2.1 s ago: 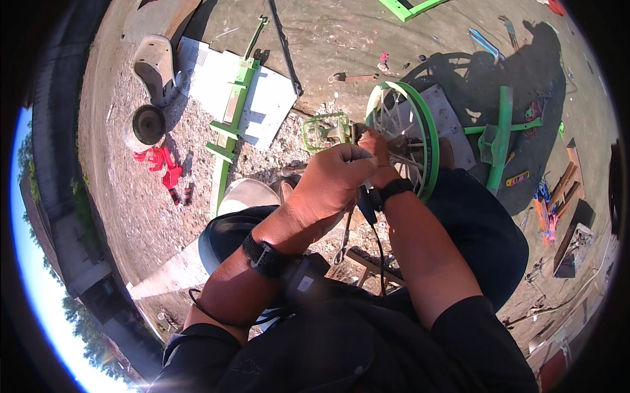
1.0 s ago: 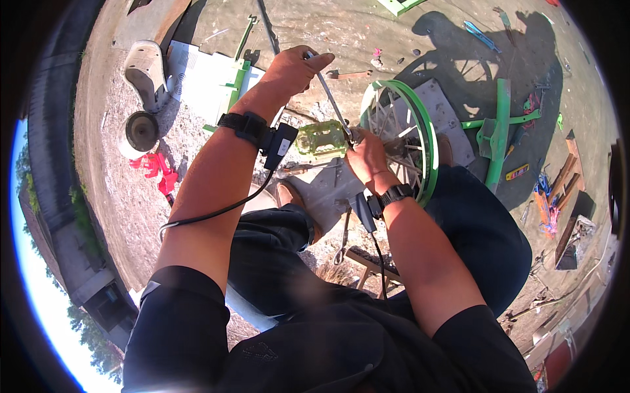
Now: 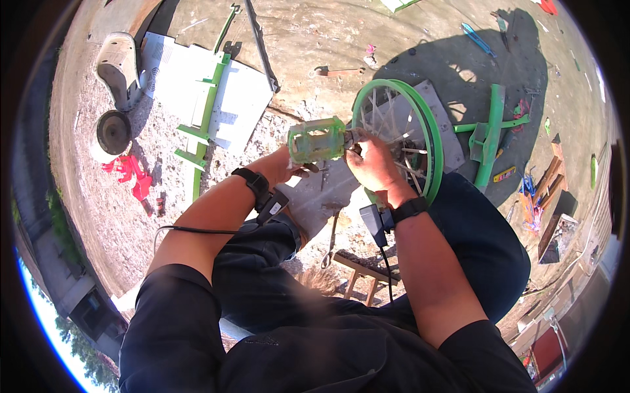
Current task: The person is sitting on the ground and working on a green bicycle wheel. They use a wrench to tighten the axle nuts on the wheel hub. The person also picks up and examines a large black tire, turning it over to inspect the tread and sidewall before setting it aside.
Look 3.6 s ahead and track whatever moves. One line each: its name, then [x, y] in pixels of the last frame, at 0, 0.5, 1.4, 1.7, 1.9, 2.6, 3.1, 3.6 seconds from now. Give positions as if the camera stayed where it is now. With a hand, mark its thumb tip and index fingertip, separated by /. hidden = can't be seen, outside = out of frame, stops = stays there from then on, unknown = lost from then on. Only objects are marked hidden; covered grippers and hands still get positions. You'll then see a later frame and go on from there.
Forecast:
metal open-end wrench: [327, 143] [330, 169] [336, 90] [320, 91] [317, 104] [326, 162] [350, 167] [339, 81]
left hand: [317, 142]/[322, 150] [322, 185]/[333, 197] [339, 53]/[325, 47] [312, 52]/[307, 57] [302, 78]/[304, 84] [315, 185]/[322, 188] [365, 210]/[347, 211] [349, 56]/[316, 36]
right hand: [349, 152]/[345, 140] [340, 146]/[342, 134] [341, 139]/[340, 130] [343, 145]/[341, 135] [337, 149]/[340, 140] [337, 142]/[337, 130] [340, 138]/[339, 124] [340, 134]/[339, 126]

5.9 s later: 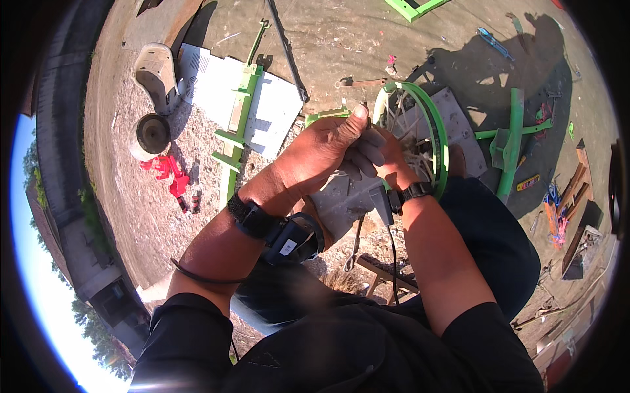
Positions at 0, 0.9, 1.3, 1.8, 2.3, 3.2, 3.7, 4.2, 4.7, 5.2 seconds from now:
metal open-end wrench: [365, 112] [334, 110] [245, 139] [222, 151] [231, 129] [260, 134] [289, 130] [286, 137] [299, 146] [301, 151]
green spoked wheel with pedals: [409, 142] [406, 151] [410, 149] [354, 137] [359, 162] [360, 159] [382, 130] [385, 146] [392, 153] [394, 158]
left hand: [359, 111]/[379, 144] [341, 121]/[330, 109] [226, 127]/[240, 121] [203, 131]/[215, 123] [234, 113]/[240, 118] [272, 109]/[265, 115] [306, 122]/[299, 128] [306, 127]/[301, 132] [315, 131]/[311, 136] [320, 142]/[314, 144]
right hand: [360, 138]/[353, 136] [401, 101]/[411, 77] [427, 125]/[434, 111] [395, 147]/[381, 117] [417, 130]/[379, 123] [396, 151]/[391, 153] [419, 124]/[415, 128] [418, 136]/[418, 138] [418, 146]/[419, 144] [426, 171]/[418, 166]

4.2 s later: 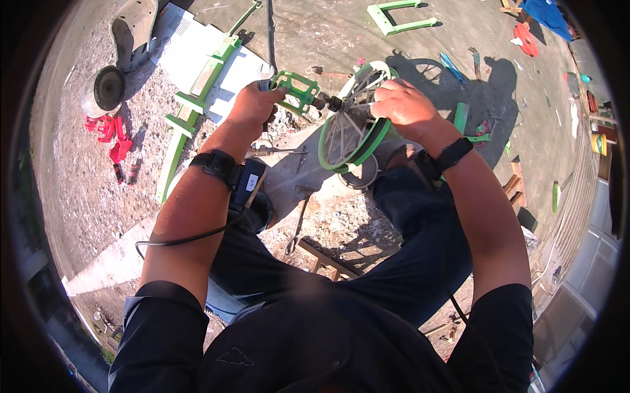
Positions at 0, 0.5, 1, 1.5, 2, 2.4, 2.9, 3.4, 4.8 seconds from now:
metal open-end wrench: [266, 96] [272, 109] [273, 115] [272, 119] [234, 122] [274, 175] [288, 161] [298, 152] [306, 145]
green spoked wheel with pedals: [356, 118] [359, 127] [358, 134] stops
left hand: [288, 90]/[279, 96] [293, 98]/[286, 102] [293, 110]/[285, 111] [286, 104]/[282, 115] [243, 113]/[240, 121] [260, 177]/[269, 174] [291, 176]/[294, 176] [295, 166]/[294, 165] [305, 152]/[301, 163]
right hand: [386, 113]/[386, 115] [382, 124]/[382, 124] [384, 149]/[377, 144] [353, 144]/[356, 126] [380, 111]/[398, 109] [383, 108]/[391, 106] [381, 102]/[381, 101] [380, 104]/[382, 98] [374, 111]/[381, 99]

